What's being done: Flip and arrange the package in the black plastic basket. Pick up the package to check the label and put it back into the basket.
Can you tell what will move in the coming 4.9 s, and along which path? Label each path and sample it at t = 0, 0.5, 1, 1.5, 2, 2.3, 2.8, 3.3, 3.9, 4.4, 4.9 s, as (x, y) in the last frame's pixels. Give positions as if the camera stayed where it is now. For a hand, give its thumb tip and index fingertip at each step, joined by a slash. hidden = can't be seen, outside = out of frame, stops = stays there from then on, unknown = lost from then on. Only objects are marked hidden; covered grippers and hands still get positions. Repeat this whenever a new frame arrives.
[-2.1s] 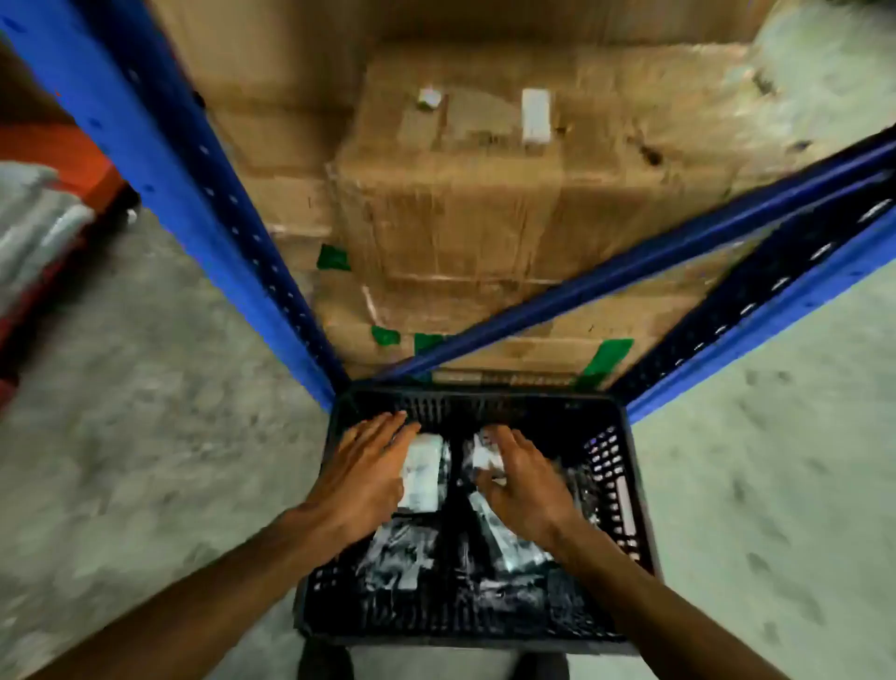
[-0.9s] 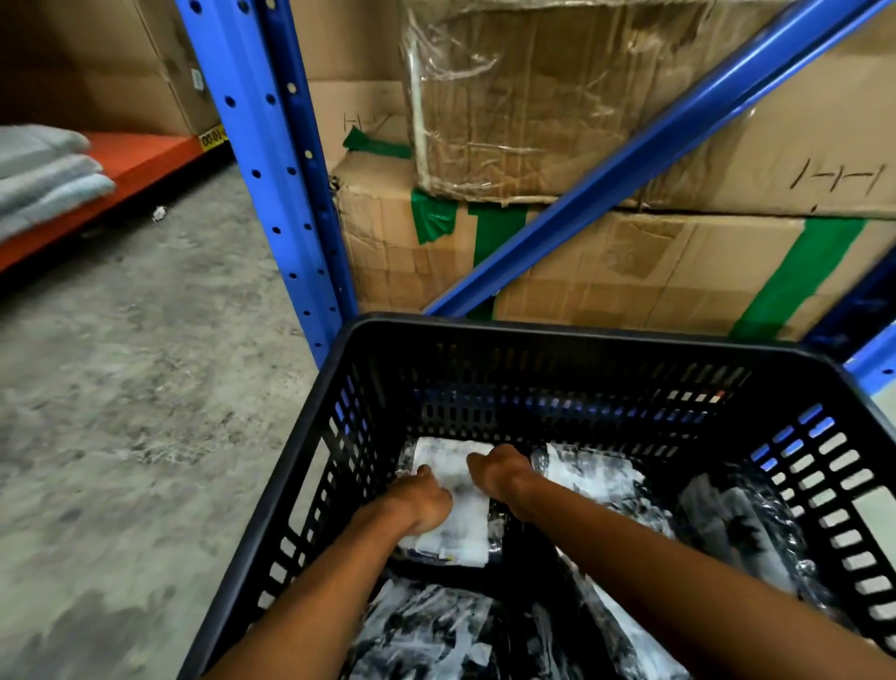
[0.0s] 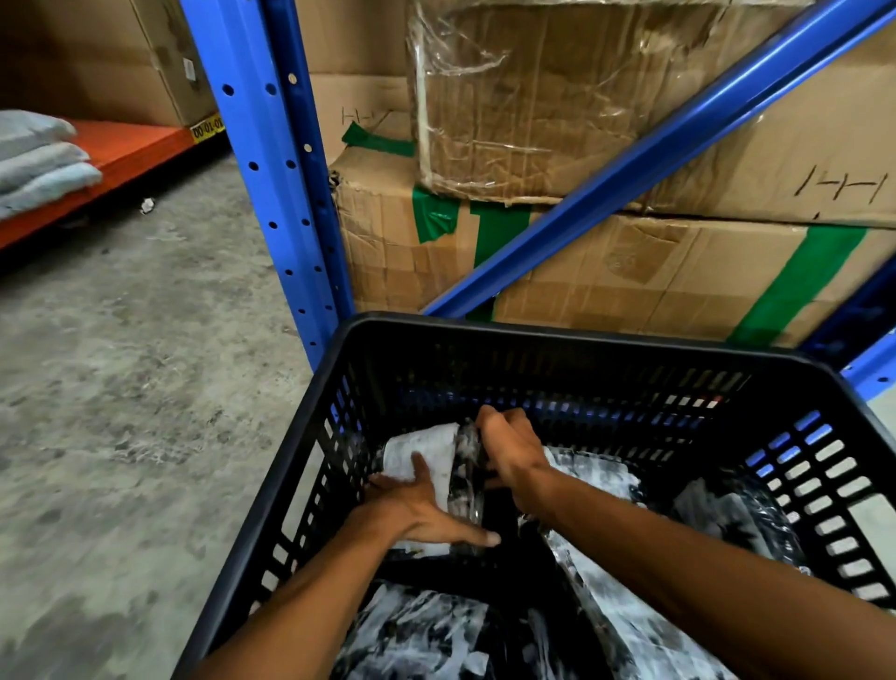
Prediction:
black wrapped package with white label: (434, 487) (445, 493) (459, 485) (476, 477) (513, 477) (496, 486) (448, 498) (441, 521) (443, 581) stops
black wrapped package with smudged label: (417, 638) (417, 638) (417, 638) (417, 638) (417, 638) (417, 638) (417, 638) (417, 638) outside (439, 600) (511, 512)
left hand: (494, 535)/(402, 452) (452, 484)/(454, 476) (440, 469)/(457, 468) (448, 464)/(448, 444) (466, 377)/(452, 358) (474, 446)/(444, 454) (435, 447)/(392, 412) (427, 490)/(427, 465) (365, 598)/(383, 593) (378, 628)/(416, 561) (493, 449)/(482, 408)
right hand: (478, 406)/(489, 418) (478, 395)/(472, 424) (490, 437)/(500, 455) (496, 470)/(500, 397) (530, 442)/(543, 406) (522, 456)/(546, 457) (477, 509)/(487, 490) (475, 518)/(478, 486) outside/(407, 651) (465, 610)/(450, 555) (577, 424)/(556, 414)

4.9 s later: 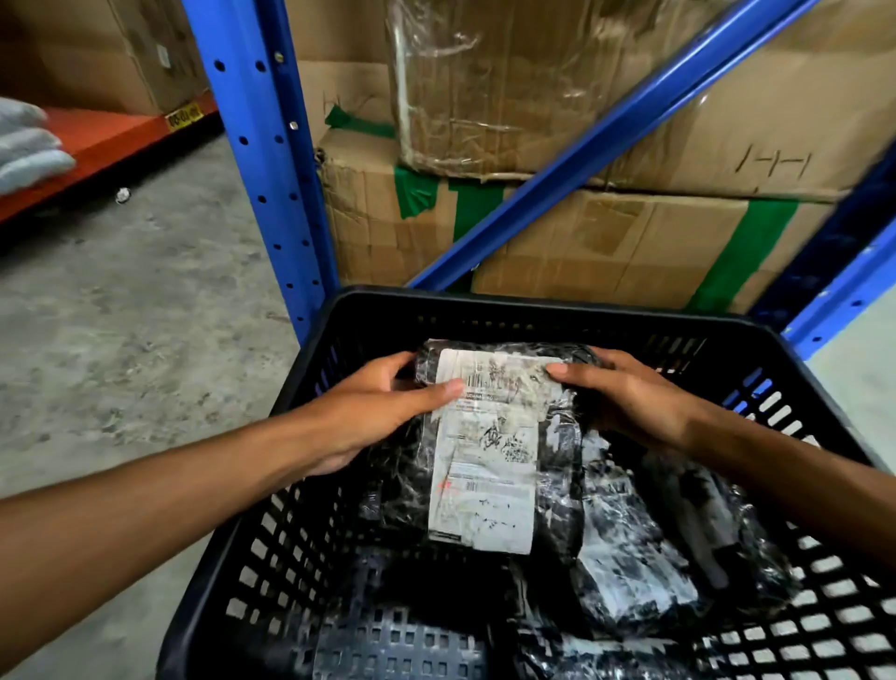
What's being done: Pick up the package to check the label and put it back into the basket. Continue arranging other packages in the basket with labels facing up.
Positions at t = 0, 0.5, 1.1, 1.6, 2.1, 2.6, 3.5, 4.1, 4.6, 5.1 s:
black wrapped package with smudged label: (487, 449) (455, 433) (434, 454) (431, 449) (444, 483) stops
black wrapped package with barcode label: (630, 554) (630, 554) (630, 554) (630, 554) (609, 545) (602, 484) (537, 393) (529, 393) (440, 432) (436, 432)
left hand: (471, 394)/(461, 365) (439, 373)/(420, 368) (427, 431)/(393, 405) (424, 428)/(380, 393) (549, 510)/(519, 500) (564, 425)/(510, 430) (472, 361)/(484, 421) (511, 414)/(500, 391) (423, 427)/(393, 419) (420, 423)/(392, 401)
right hand: (545, 372)/(528, 370) (490, 396)/(500, 404) (458, 435)/(480, 435) (462, 440)/(481, 423) (616, 503)/(652, 522) (595, 437)/(614, 458) (586, 398)/(575, 377) (586, 370)/(565, 402) (468, 404)/(478, 435) (474, 398)/(486, 437)

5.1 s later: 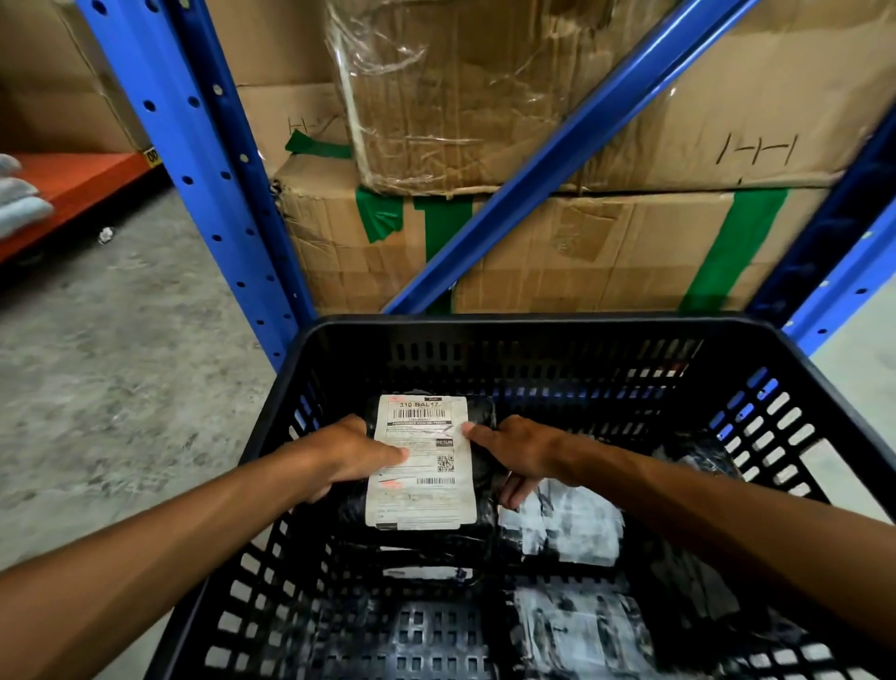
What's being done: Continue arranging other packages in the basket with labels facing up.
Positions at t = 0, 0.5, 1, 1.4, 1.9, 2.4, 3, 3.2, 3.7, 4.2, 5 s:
black wrapped package with barcode label: (563, 522) (571, 495) (569, 480) (593, 501) (595, 477) (589, 482) (563, 510) (561, 504) (561, 504) hidden hidden
black wrapped package with pale label: (581, 632) (581, 632) (581, 632) (581, 632) (581, 632) (581, 632) (581, 632) (581, 632) (597, 634) (639, 511) (577, 505)
left hand: (408, 456)/(380, 431) (566, 478)/(548, 448) (627, 474)/(581, 465) (606, 483)/(562, 438) (571, 464)/(546, 437) (584, 495)/(532, 466) (566, 528)/(536, 490) (563, 565)/(548, 522) (562, 589)/(546, 595) (621, 519)/(574, 448) (562, 464)/(505, 429)
right hand: (463, 423)/(482, 461) (594, 476)/(600, 489) (623, 403)/(604, 464) (611, 395)/(596, 447) (623, 425)/(607, 462) (617, 454)/(616, 450) (597, 492)/(593, 466) (616, 510)/(643, 540) (608, 574)/(621, 605) (721, 495)/(686, 425) (603, 466)/(603, 431)

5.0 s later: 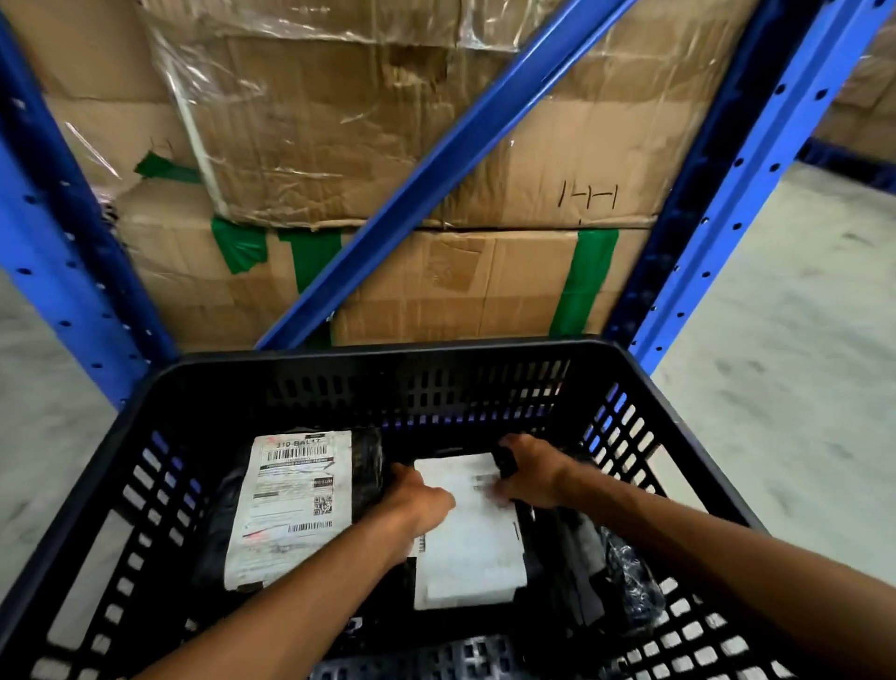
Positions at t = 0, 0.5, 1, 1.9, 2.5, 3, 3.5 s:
black wrapped package with faded label: (609, 568) (609, 568) (589, 554) (493, 540) (501, 498) (472, 501) (463, 497)
left hand: (449, 491)/(397, 460) (465, 493)/(451, 435) (650, 594)/(584, 520) (443, 525)/(493, 458) (472, 481)/(410, 453) (451, 514)/(438, 450) (387, 555)/(355, 464)
right hand: (489, 488)/(491, 452) (523, 452)/(518, 426) (551, 497)/(568, 453) (527, 528)/(492, 429) (539, 487)/(553, 490) (494, 485)/(504, 498) (493, 476)/(513, 476)

